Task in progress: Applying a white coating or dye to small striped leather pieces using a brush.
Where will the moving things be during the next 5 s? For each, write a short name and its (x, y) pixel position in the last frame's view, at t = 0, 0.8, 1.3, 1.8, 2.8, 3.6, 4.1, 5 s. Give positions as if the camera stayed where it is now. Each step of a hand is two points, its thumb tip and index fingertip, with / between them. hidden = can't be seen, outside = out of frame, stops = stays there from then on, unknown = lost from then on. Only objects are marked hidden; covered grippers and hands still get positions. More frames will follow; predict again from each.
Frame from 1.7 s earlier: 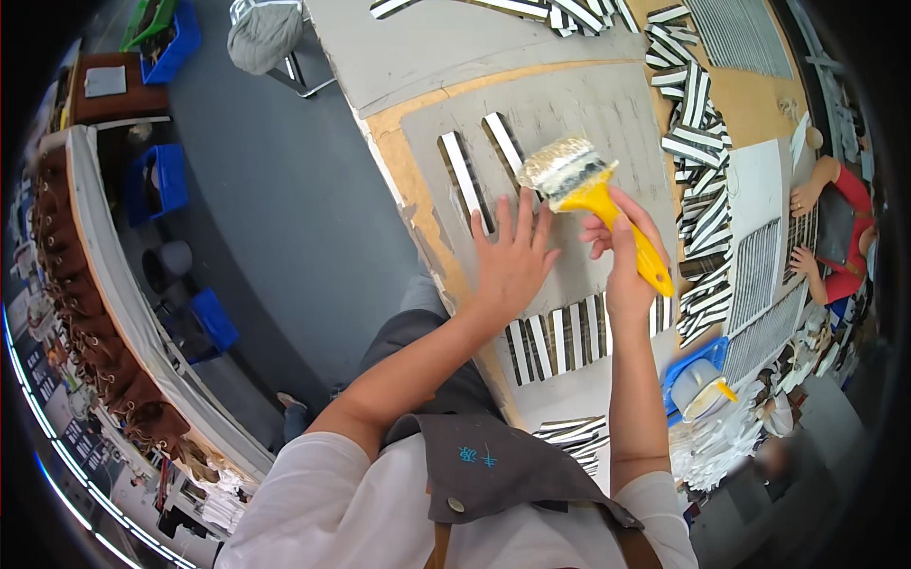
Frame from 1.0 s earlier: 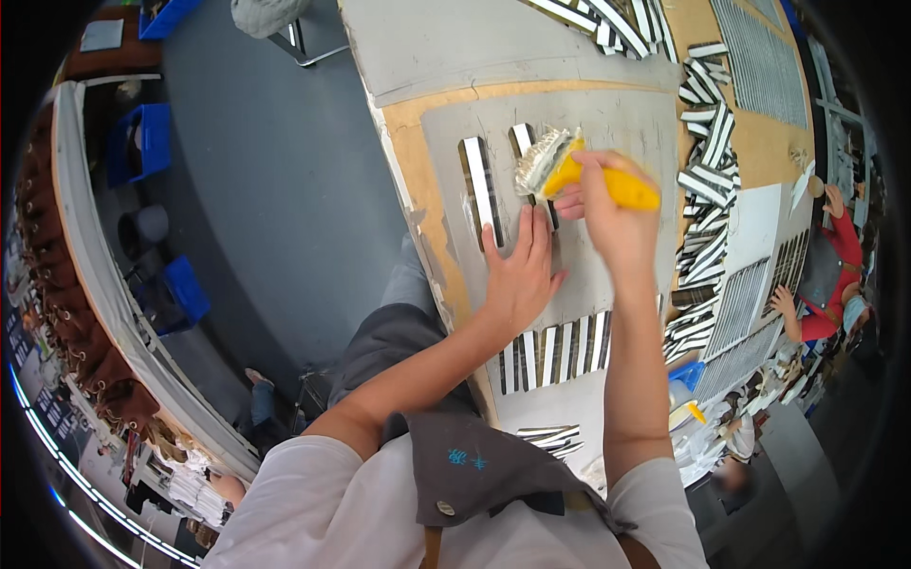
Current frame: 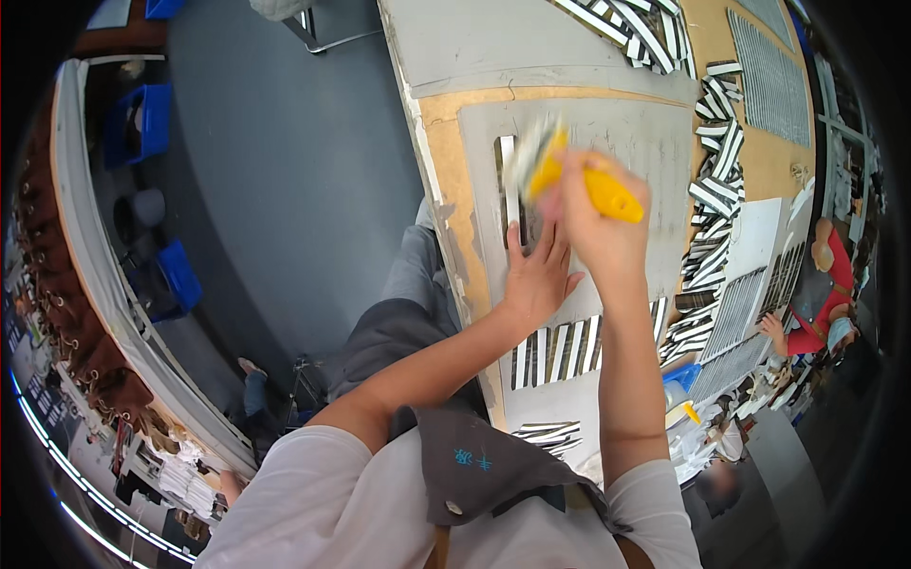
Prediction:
yellow-handled paintbrush: (558, 168) (687, 404) (659, 419) (663, 409) (666, 392) (685, 374) (686, 369) (685, 362)
short striped leather piece: (511, 196) (503, 162) (514, 191) stops
short striped leather piece: (555, 158) (554, 160) (564, 177) stops
left hand: (572, 274)/(571, 232) (534, 178)/(545, 169) (599, 347)/(619, 342) (602, 363)/(621, 351) (615, 361)/(629, 340) (622, 355)/(632, 331) stops
right hand: (559, 151)/(553, 145) (693, 430)/(693, 411) (663, 437)/(666, 423) (667, 426)/(669, 412) (672, 408)/(672, 395) (689, 390)/(691, 378) (690, 384)/(692, 372) (690, 377)/(691, 365)

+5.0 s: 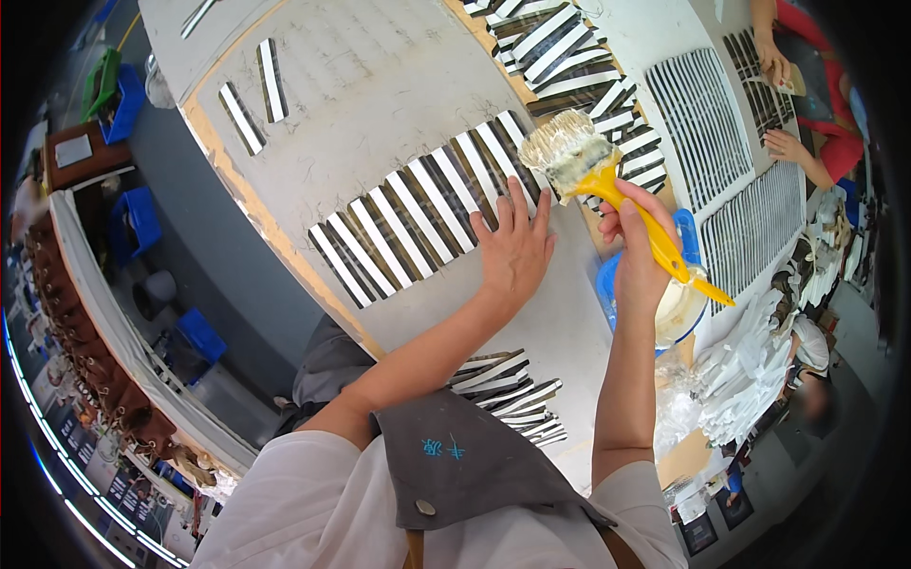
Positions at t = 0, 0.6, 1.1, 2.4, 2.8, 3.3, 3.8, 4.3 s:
yellow-handled paintbrush: (601, 182) (611, 189) (630, 208) (543, 177) (530, 132) (546, 158) (517, 179) (503, 132)
left hand: (548, 236)/(541, 199) (552, 228)/(538, 190) (541, 225)/(531, 184) (546, 240)/(533, 201) (558, 244)/(548, 202) (556, 244)/(543, 201) (552, 248)/(540, 211) (550, 249)/(543, 212)
right hand: (627, 203)/(618, 183) (637, 212)/(628, 189) (652, 228)/(644, 207) (545, 161)/(537, 166) (540, 113)/(533, 115) (547, 140)/(540, 141) (521, 158)/(514, 157) (514, 131)/(506, 133)

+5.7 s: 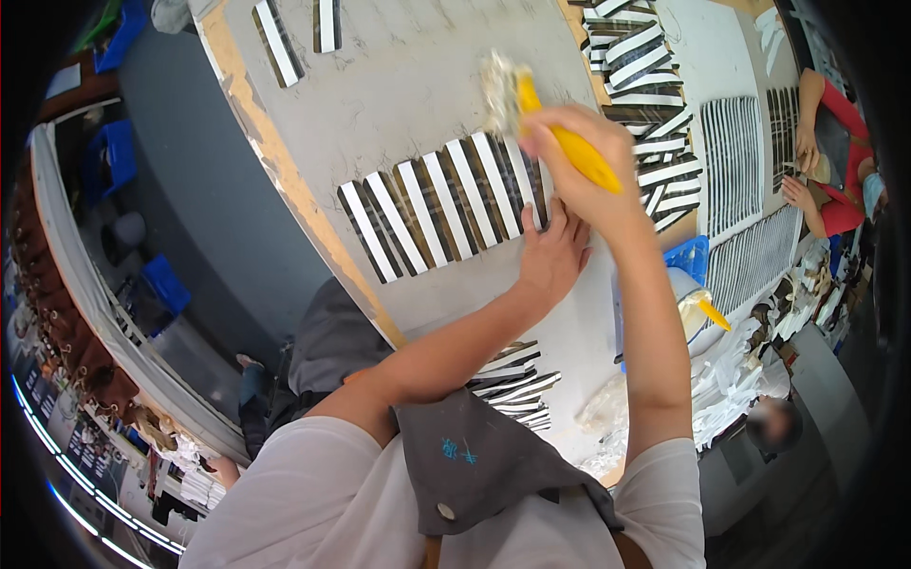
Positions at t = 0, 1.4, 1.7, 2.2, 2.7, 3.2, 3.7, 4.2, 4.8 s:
yellow-handled paintbrush: (541, 114) (653, 166) (644, 198) (738, 282) (730, 344) (696, 323) (655, 346) (612, 340) (615, 332)
striped leather piece: (622, 150) (622, 150) (622, 150) (663, 187) (681, 206) hidden hidden hidden hidden
striped leather piece: (521, 176) (521, 176) (521, 176) (592, 180) (571, 162) stops
striped leather piece: (497, 185) (497, 185) (497, 185) (497, 185) (497, 185) (520, 197) (526, 189) (525, 176) (525, 176)
left hand: (583, 249)/(584, 210) (577, 230)/(592, 192) (570, 224)/(588, 194) (596, 179)/(610, 164) (625, 221)/(641, 221) (501, 198)/(531, 187) (502, 164)/(530, 147) (443, 272)/(464, 249) (471, 255)/(483, 226)
right hand: (544, 138)/(535, 135) (679, 172)/(667, 163) (670, 204)/(658, 196) (757, 314)/(748, 291) (738, 376)/(735, 354) (710, 352)/(704, 330) (671, 377)/(666, 358) (636, 366)/(629, 348) (640, 357)/(630, 340)

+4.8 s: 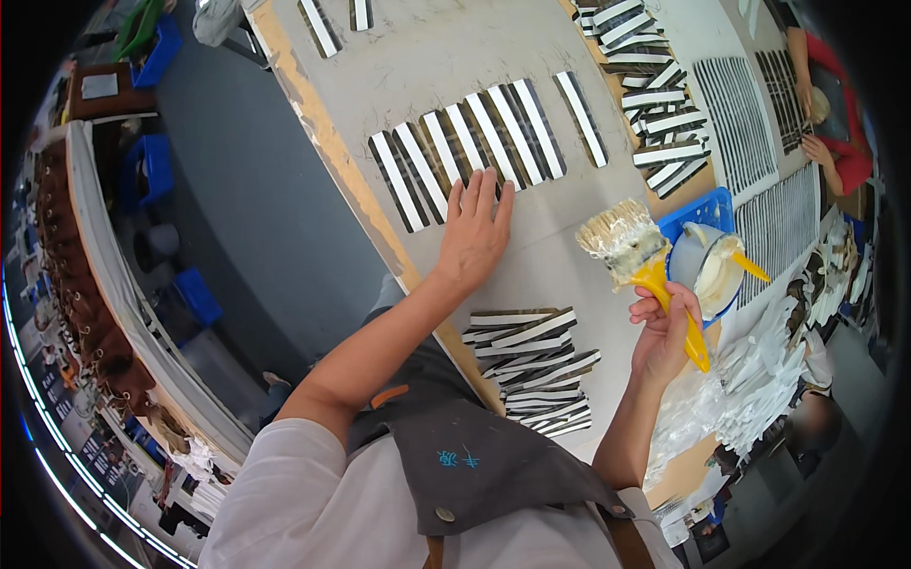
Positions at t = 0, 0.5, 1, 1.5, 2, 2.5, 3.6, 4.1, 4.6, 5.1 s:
yellow-handled paintbrush: (651, 273) (632, 215) (529, 126) (523, 105) (502, 74) (534, 70) (456, 145) (458, 89) (464, 66) (518, 73)
left hand: (497, 218)/(506, 184) (539, 211)/(530, 172) (545, 220)/(528, 177) (548, 223)/(531, 180) (554, 224)/(541, 179) unknown
right hand: (681, 295)/(667, 281) (666, 230)/(649, 219) (532, 111)/(522, 113) (521, 92)/(516, 96) (507, 84)/(506, 84) (541, 72)/(539, 77) (464, 112)/(459, 112) (470, 97)/(462, 91) (472, 73)/(465, 70) (510, 59)/(513, 67)

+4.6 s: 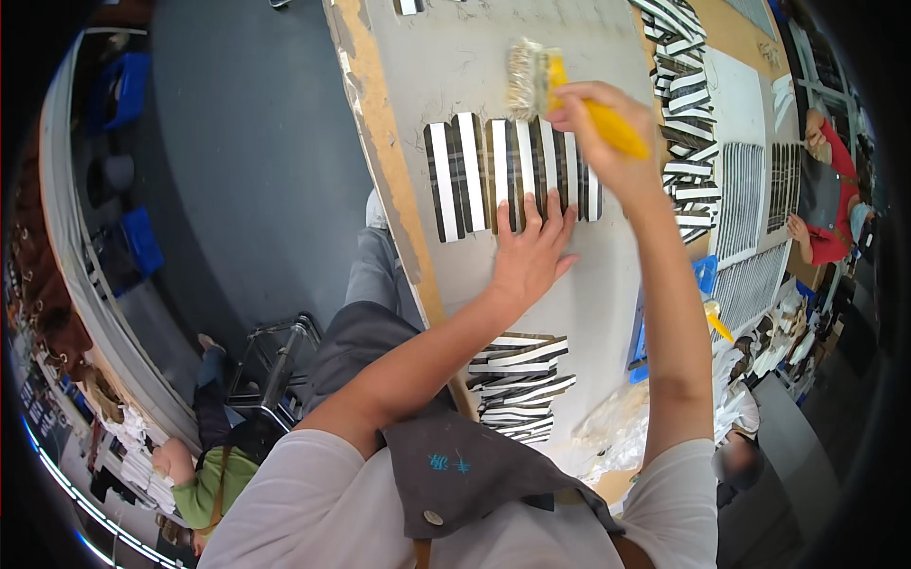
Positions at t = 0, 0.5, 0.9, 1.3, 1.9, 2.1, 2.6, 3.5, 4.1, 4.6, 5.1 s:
yellow-handled paintbrush: (564, 92) (604, 115) (635, 108) (614, 164) (524, 180) (504, 118) (473, 101) (413, 155) (457, 146) (498, 70) (697, 385)
left hand: (569, 257)/(571, 211) (569, 256)/(571, 209) (552, 237)/(566, 203) (547, 229)/(572, 198) (488, 256)/(482, 214) (490, 258)/(483, 213) (498, 260)/(489, 215) (501, 273)/(494, 223) (500, 280)/(493, 231) (498, 272)/(499, 223) (443, 195)/(451, 192)
right hand: (570, 103)/(562, 96) (600, 100)/(595, 105) (642, 101)/(630, 101) (613, 156)/(600, 152) (527, 183)/(520, 173) (515, 129)/(505, 117) (506, 124)/(496, 117) (470, 170)/(465, 166) (515, 178)/(508, 175) (534, 112)/(518, 106) (686, 380)/(679, 370)

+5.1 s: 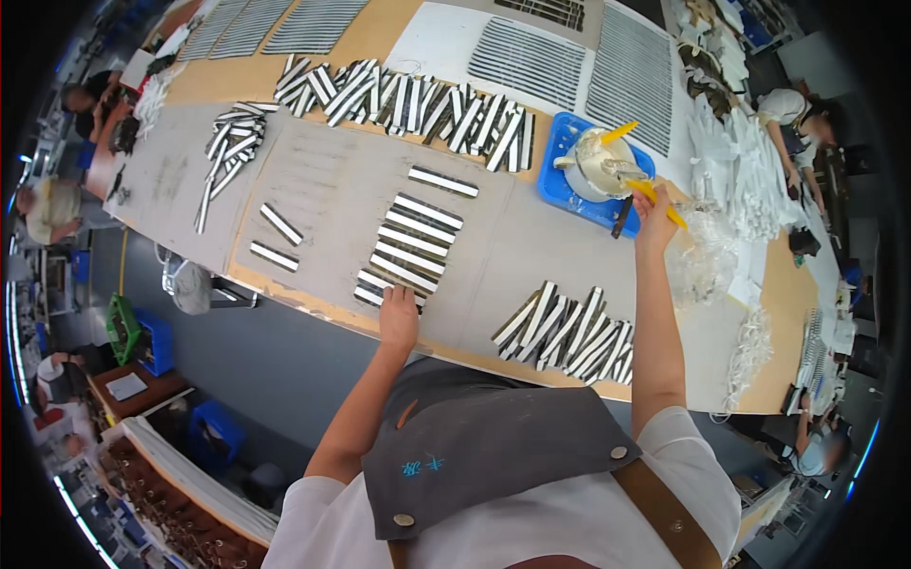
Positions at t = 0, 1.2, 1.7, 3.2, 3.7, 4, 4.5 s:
yellow-handled paintbrush: (639, 186) (604, 180) stops
striped leather piece: (428, 212) (428, 212) (428, 212) (417, 217) (429, 216) (428, 208) (589, 317)
striped leather piece: (391, 289) (391, 289) (596, 343) hidden hidden hidden hidden
striped leather piece: (374, 299) (374, 299) (393, 304) hidden hidden hidden hidden
left hand: (409, 303)/(410, 298) (372, 280)/(380, 257) (361, 306)/(376, 279) (392, 244)/(389, 214) (396, 245)/(393, 220) (390, 251)/(388, 221) (376, 251)/(378, 229)
right hand: (659, 184)/(652, 185) (422, 299)/(428, 287) (580, 362)/(583, 361) (433, 238)/(442, 218) (444, 236)/(448, 230) (436, 229)/(442, 225) (579, 349)/(574, 346)

